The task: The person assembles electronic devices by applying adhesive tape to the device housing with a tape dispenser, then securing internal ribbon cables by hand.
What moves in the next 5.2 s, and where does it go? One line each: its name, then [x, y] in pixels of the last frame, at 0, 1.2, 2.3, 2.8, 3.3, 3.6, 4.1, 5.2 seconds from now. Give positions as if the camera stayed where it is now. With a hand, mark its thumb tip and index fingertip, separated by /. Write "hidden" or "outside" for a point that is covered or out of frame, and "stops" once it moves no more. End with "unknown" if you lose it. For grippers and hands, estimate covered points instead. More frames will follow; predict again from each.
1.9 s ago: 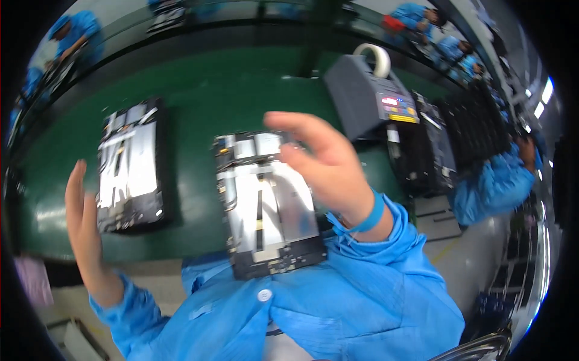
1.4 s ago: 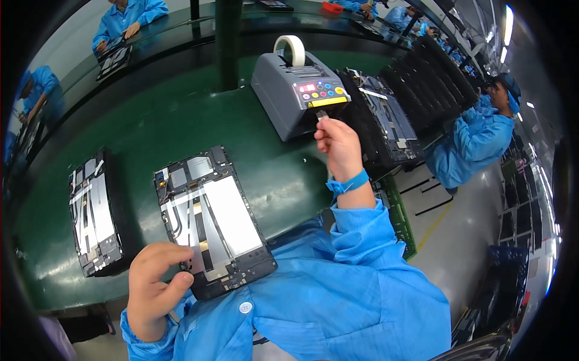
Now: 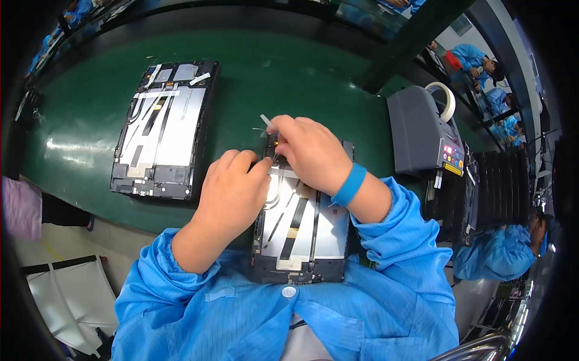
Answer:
short white tape strip: [259, 129] [277, 156] [283, 147] [284, 144] [285, 141] stops
short white tape strip: [267, 121] [279, 133] [291, 131] [295, 131] [294, 133] [287, 154] [310, 248] [359, 128]
left hand: [263, 178]/[267, 162] [260, 177]/[271, 161] [262, 178]/[276, 159] [261, 176]/[275, 154] [260, 177]/[275, 155] [261, 177]/[276, 155] [310, 255]/[309, 229] [318, 188]/[333, 168]
right hand: [281, 145]/[275, 130] [281, 150]/[284, 142] [289, 140]/[295, 143] [298, 156]/[290, 138] [290, 155]/[290, 144] [291, 173]/[287, 154] [315, 252]/[314, 249] [350, 163]/[357, 137]

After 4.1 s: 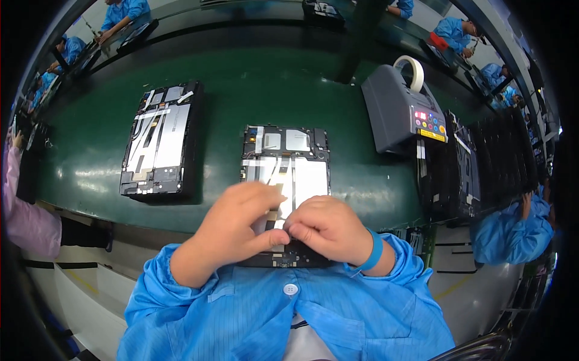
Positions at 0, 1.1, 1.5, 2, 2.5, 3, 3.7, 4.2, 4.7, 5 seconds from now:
open tablet housing with silver panel: [286, 185] [286, 185] [286, 185] [286, 185] [286, 185] [286, 185] [286, 185] [286, 195] [284, 196] [247, 179]
short white tape strip: [260, 138] [260, 138] [260, 138] [260, 138] [260, 138] [260, 138] [260, 138] [260, 138] [256, 141] [209, 108]
short white tape strip: [286, 227] [330, 116] [314, 115] [312, 157] [310, 151] [315, 148] [315, 148] [314, 150] [316, 153] [289, 121]
left hand: [286, 235]/[283, 209] [298, 177]/[310, 156] [297, 176]/[309, 153] [298, 172]/[307, 152] [303, 156]/[303, 152] [308, 154]/[304, 151] [311, 157]/[306, 155] [270, 188]/[271, 162] [267, 271]/[245, 209] [242, 268]/[208, 195]
right hand: [291, 231]/[293, 230] [328, 150]/[333, 125] [313, 151]/[316, 121] [316, 155]/[320, 153] [314, 151]/[321, 151] [319, 151]/[327, 146] [318, 149]/[330, 144] [325, 161]/[324, 147] [316, 224]/[333, 188] [304, 206]/[303, 163]

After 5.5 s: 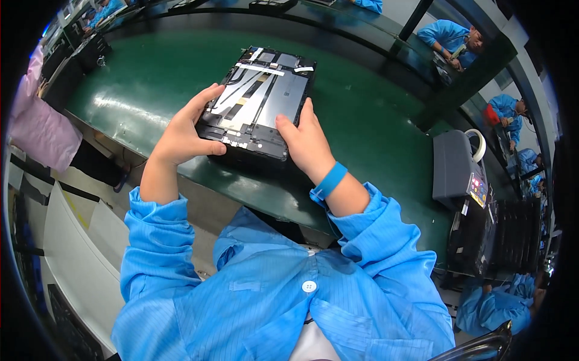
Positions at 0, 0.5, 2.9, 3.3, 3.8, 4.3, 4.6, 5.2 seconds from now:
open tablet housing with silver panel: [484, 235] [484, 235] [382, 206] [387, 201] [365, 199] [351, 188] [396, 193] [396, 193]
stack of open tablet housings: [466, 236] [466, 236] [382, 228] [387, 220] [358, 217] [337, 199] hidden hidden
short white tape strip: hidden hidden [465, 209] [465, 209] [465, 209] [464, 205] [456, 213] [420, 246]
short white tape strip: hidden hidden [468, 211] [468, 211] [468, 211] [466, 208] [462, 214] [443, 241]
left hand: [226, 155]/[221, 89] [216, 151]/[235, 98] [348, 202]/[349, 172] [351, 201]/[344, 172] [320, 170]/[333, 158] [275, 152]/[307, 138] [386, 244]/[383, 200] [395, 242]/[408, 234]
right hand: [277, 116]/[306, 101] [333, 196]/[349, 148] [430, 237]/[414, 204] [435, 232]/[420, 200] [448, 225]/[446, 208] [462, 208]/[456, 209] [430, 244]/[429, 242] [423, 246]/[432, 237]

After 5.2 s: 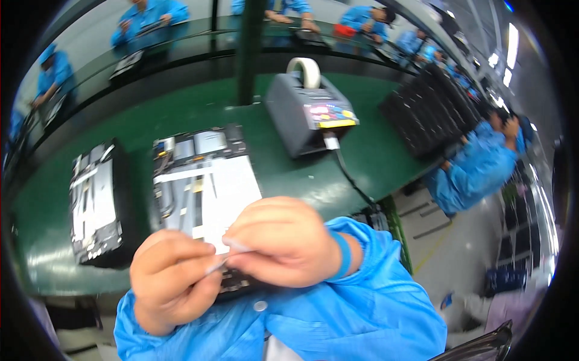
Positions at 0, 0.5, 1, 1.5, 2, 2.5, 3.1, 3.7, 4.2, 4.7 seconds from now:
short white tape strip: [215, 265] [131, 144] [147, 147] [156, 145] [145, 165] [162, 173] [169, 157] [166, 152] stops
short white tape strip: [235, 244] [146, 137] [148, 131] [158, 128] [159, 130] [160, 131] [178, 137] [175, 117] [176, 156] [224, 214]
left hand: [210, 265]/[209, 254] [160, 196]/[154, 180] [162, 201]/[158, 183] [163, 200]/[158, 173] [165, 201]/[166, 174] [167, 202]/[166, 176] [168, 202]/[169, 175] [166, 200]/[169, 170] [166, 202]/[159, 169] [220, 230]/[210, 224]
right hand: [234, 255]/[234, 240] [174, 164]/[150, 138] [171, 158]/[160, 145] [174, 159]/[169, 140] [166, 168]/[161, 161] [164, 157]/[169, 156] [176, 150]/[189, 152] [182, 148]/[183, 140] [198, 176]/[174, 165] [233, 209]/[221, 185]

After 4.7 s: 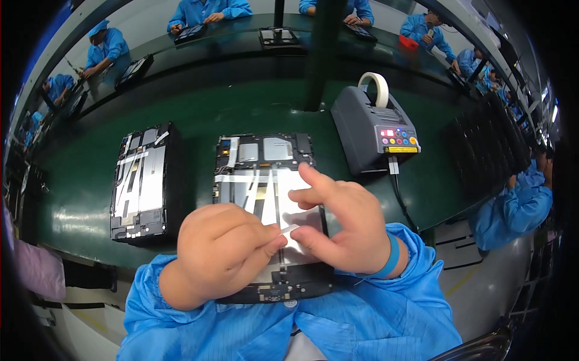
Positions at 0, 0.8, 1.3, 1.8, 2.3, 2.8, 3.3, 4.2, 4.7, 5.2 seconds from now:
open tablet housing with silver panel: [269, 208] [269, 208] [269, 208] [269, 208] [269, 208] [269, 208] [150, 164] [134, 176] stops
stack of open tablet housings: hidden hidden hidden hidden hidden hidden [256, 226] [267, 207] [282, 203] [281, 203]
short white tape strip: [233, 152] [233, 152] [233, 152] [233, 152] [233, 152] [233, 152] [126, 102] hidden hidden hidden
short white tape strip: [289, 231] [311, 122] [296, 118] [292, 164] [292, 155] [299, 157] [180, 90] [154, 130] stops
short white tape strip: [391, 166] [391, 166] [391, 166] [391, 166] [391, 166] [391, 166] [391, 166] [391, 166] [391, 160] [309, 250]
short white tape strip: [396, 166] [396, 166] [396, 166] [396, 166] [396, 166] [396, 166] [396, 166] [396, 166] [395, 160] [316, 253]
left hand: [278, 242]/[271, 237] [294, 197]/[306, 166] [283, 186]/[290, 159] [276, 180]/[285, 156] [289, 164]/[283, 160] [232, 195]/[216, 155] [70, 168]/[113, 137] [202, 223]/[211, 193] [218, 204]/[235, 185] [300, 264]/[297, 243]
right hand: [296, 225]/[290, 202] [308, 146]/[311, 132] [295, 157]/[291, 127] [300, 154]/[305, 155] [297, 161]/[311, 161] [323, 204]/[326, 175] [167, 162]/[204, 122] [406, 160]/[417, 160] [394, 157]/[381, 166] [311, 261]/[307, 256]

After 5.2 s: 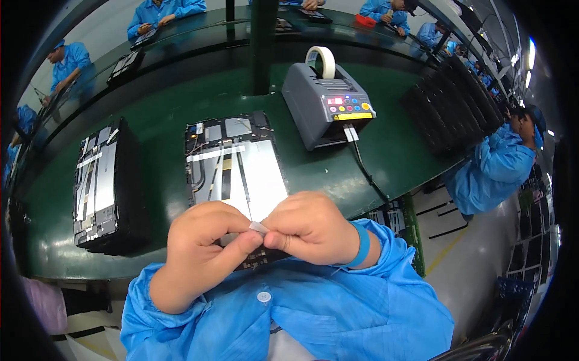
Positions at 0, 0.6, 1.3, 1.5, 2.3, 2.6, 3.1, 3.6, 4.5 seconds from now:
short white tape strip: [255, 227] [223, 123] [180, 133] [181, 134] [200, 138] [194, 145] [203, 142] [208, 141] [201, 135]
short white tape strip: [261, 228] [228, 132] [173, 116] [175, 117] [183, 121] [174, 102] [194, 120] [198, 122] [193, 127]
left hand: [255, 244]/[248, 222] [195, 180]/[192, 164] [194, 173]/[192, 161] [195, 172]/[191, 157] [198, 173]/[198, 151] [206, 179]/[197, 154] [207, 179]/[199, 154] [206, 178]/[200, 153] [202, 176]/[201, 151]
right hand: [265, 240]/[263, 236] [236, 161]/[244, 152] [203, 139]/[195, 127] [204, 141]/[195, 128] [208, 133]/[207, 127] [201, 137]/[198, 123] [206, 130]/[216, 136] [209, 134]/[221, 132] [226, 148]/[205, 138]

